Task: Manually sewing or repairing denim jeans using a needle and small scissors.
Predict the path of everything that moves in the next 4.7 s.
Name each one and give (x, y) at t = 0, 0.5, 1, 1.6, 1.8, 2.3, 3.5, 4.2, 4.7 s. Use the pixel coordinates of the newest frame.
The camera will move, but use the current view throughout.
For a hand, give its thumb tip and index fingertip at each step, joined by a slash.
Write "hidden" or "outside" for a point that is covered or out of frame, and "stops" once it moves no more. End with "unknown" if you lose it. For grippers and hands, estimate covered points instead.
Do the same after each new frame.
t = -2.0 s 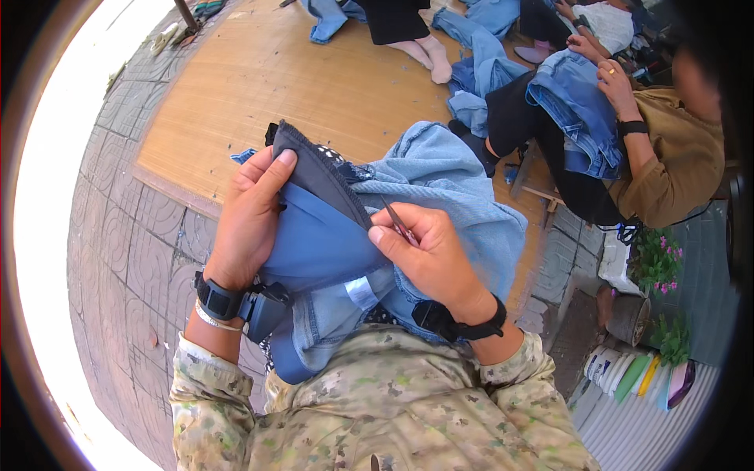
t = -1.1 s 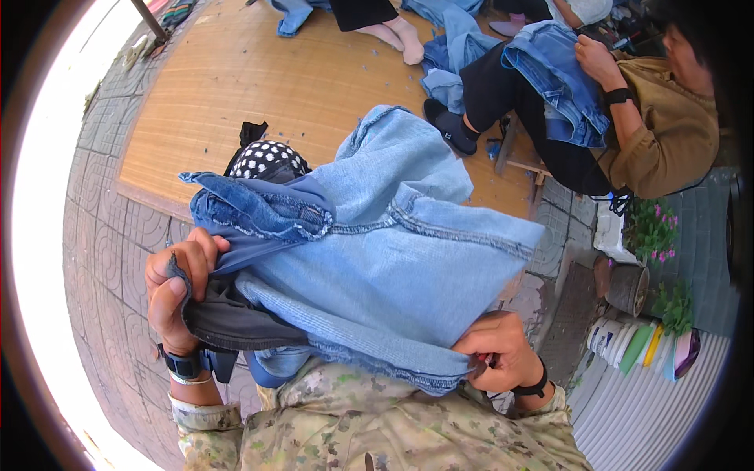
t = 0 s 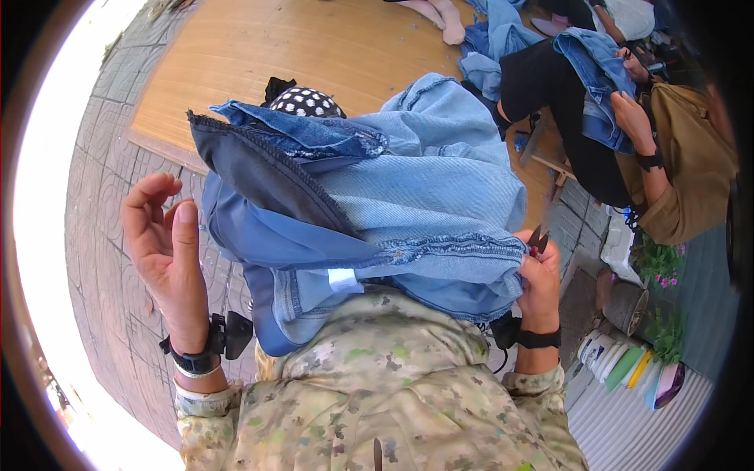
blue denim jeans: (365, 212) (341, 209) (324, 214) (329, 229) (299, 363) outside (336, 200) (307, 197) (312, 201)
small red-handled thread snips: (537, 244) (541, 232) (561, 228) (533, 286) (622, 317) hidden (489, 208) (331, 155) (383, 130)
left hand: (177, 206)/(164, 177) (239, 259)/(237, 230) (188, 258)/(196, 212) (139, 338)/(127, 285) (99, 404)/(74, 370) unknown
right hand: (517, 261)/(502, 241) (522, 243)/(514, 224) (540, 228)/(535, 215) (509, 279)/(524, 256) (604, 293)/(616, 291) unknown

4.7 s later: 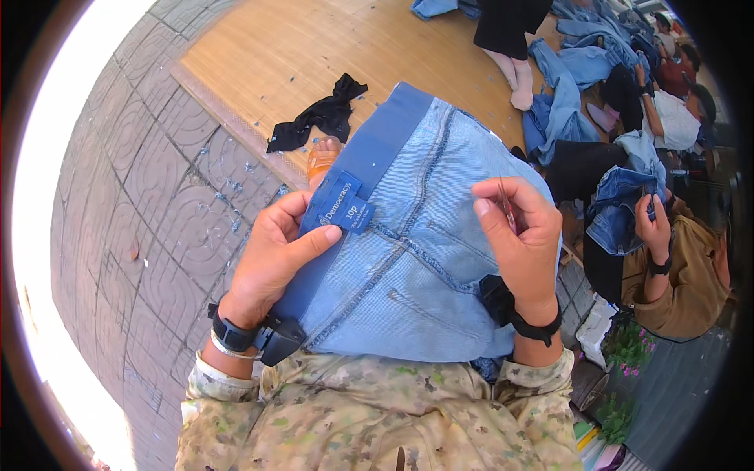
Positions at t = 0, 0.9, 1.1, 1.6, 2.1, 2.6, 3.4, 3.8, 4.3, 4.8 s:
blue denim jeans: (418, 241) (441, 249) (441, 249) (464, 263) (456, 260) (449, 254) (429, 248) (448, 248) (465, 257) (466, 258)
small red-handled thread snips: (509, 210) (547, 349) (533, 356) (508, 376) (521, 339) (561, 334) hidden hidden hidden hidden
left hand: (339, 230)/(338, 206) (302, 215)/(309, 202) (301, 214)/(309, 203) (263, 205)/(273, 192) (272, 212)/(282, 195) (295, 227)/(295, 210) (439, 378)/(464, 339) (438, 386)/(450, 343) (429, 271)/(430, 257) (443, 304)/(439, 261)
right hand: (480, 204)/(482, 195) (535, 337)/(539, 331) (517, 346)/(527, 334) (497, 371)/(505, 357) (502, 328)/(516, 314) (544, 321)/(552, 317) (495, 239)/(504, 217) (517, 244)/(510, 223) (518, 251)/(514, 232) (524, 255)/(522, 237)

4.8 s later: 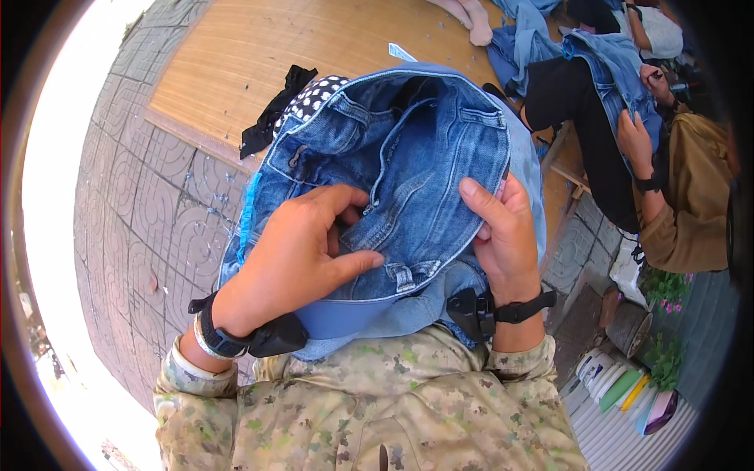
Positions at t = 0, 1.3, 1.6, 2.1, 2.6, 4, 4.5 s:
blue denim jeans: (389, 200) (339, 192) (311, 197) (337, 186) (328, 191) (368, 248) (366, 167)
small red-handled thread snips: hidden (482, 180) (499, 169) (397, 237) (389, 246) hidden (509, 282)
left hand: (374, 259)/(361, 212) (291, 241)/(303, 205) (292, 236)/(295, 218) (316, 236)/(321, 215) (300, 231)/(312, 202) (273, 231)/(282, 210) (202, 130)/(229, 117)
right hand: (465, 181)/(460, 161) (450, 165)/(454, 144) (469, 161)/(474, 135) (385, 243)/(385, 179) (354, 274)/(362, 189) (525, 327)/(517, 321) (496, 279)/(487, 263)

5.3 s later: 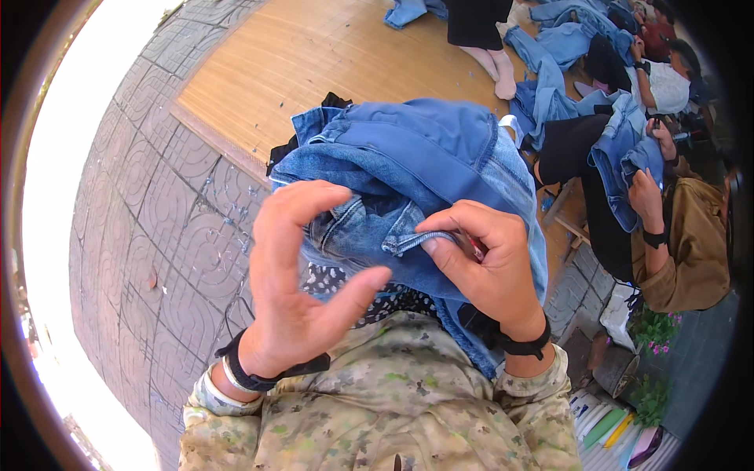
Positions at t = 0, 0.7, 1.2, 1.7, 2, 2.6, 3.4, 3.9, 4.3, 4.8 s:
blue denim jeans: (418, 200) (427, 199) (423, 207) (422, 209) (425, 212) (425, 215) (428, 207) (434, 209) (433, 206) (427, 199)
small red-handled thread snips: (471, 244) (469, 231) (443, 310) (431, 273) (432, 275) (426, 277) (458, 257) (449, 200) (461, 220) (462, 211)
left hand: (354, 244)/(323, 189) (383, 255)/(389, 239) (367, 260)/(379, 243) (372, 269)/(383, 252) (376, 269)/(388, 257) (376, 273)/(388, 260) (390, 259)/(383, 246) (406, 266)/(397, 253) (402, 261)/(396, 250) (399, 256)/(395, 247)
right hand: (434, 243)/(431, 230) (425, 241)/(419, 241) (412, 290)/(407, 268) (419, 282)/(428, 254) (419, 283)/(427, 261) (418, 280)/(425, 267) (429, 255)/(437, 245) (414, 222)/(412, 209) (427, 228)/(425, 210) (421, 211)/(426, 214)

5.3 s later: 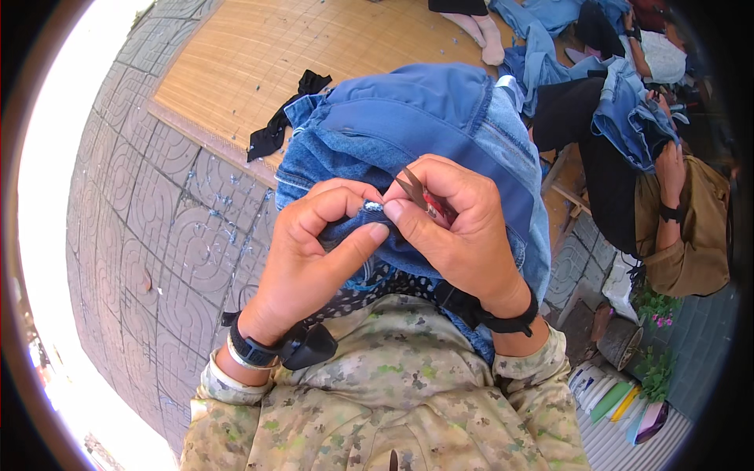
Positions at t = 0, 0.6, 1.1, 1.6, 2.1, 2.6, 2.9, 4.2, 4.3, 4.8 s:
small red-handled thread snips: (426, 200) (433, 192) (420, 206) stops
left hand: (381, 233)/(368, 223) (377, 219)/(375, 202) (375, 213)/(380, 200) (377, 218)/(383, 206) (378, 218)/(384, 207) (378, 220)/(383, 210) stops
right hand: (391, 204)/(399, 204) (398, 197)/(407, 195) (417, 218)/(421, 200) (410, 220)/(415, 204) (408, 222)/(412, 207) (408, 219)/(414, 209) (411, 225)/(415, 210) (403, 222)/(413, 212) (401, 223)/(412, 212) (407, 219)/(412, 212)

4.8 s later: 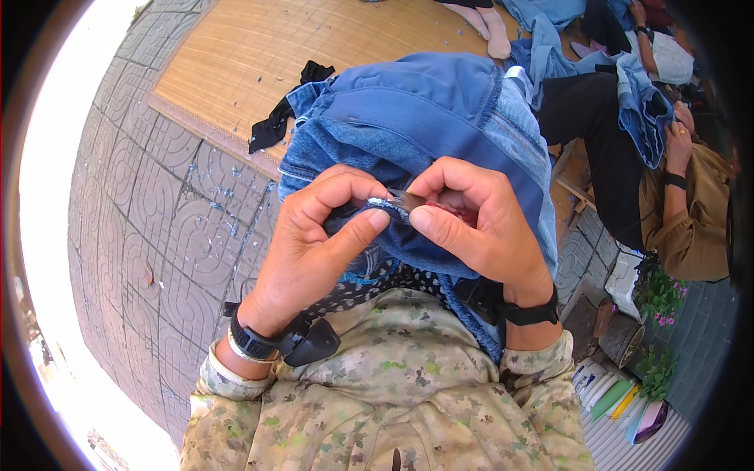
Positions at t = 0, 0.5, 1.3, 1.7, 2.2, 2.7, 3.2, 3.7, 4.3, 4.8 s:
small red-handled thread snips: (424, 204) (421, 210) (425, 208) (427, 213) (430, 215) (427, 217) (426, 217) (421, 207) (397, 207) (404, 206)
left hand: (382, 220)/(385, 206) (382, 219)/(384, 208) (382, 220)/(383, 208) (383, 223)/(385, 209) (370, 213)/(373, 206) (348, 197)/(341, 204) (356, 211)/(355, 206) (363, 200)/(358, 197) stops
right hand: (412, 214)/(417, 207) (402, 219)/(415, 207) (409, 220)/(422, 206) (415, 224)/(427, 211) (420, 225)/(431, 213) (417, 230)/(431, 212) (417, 228)/(431, 210) (414, 222)/(428, 206) (399, 219)/(408, 210) (396, 219)/(404, 211)

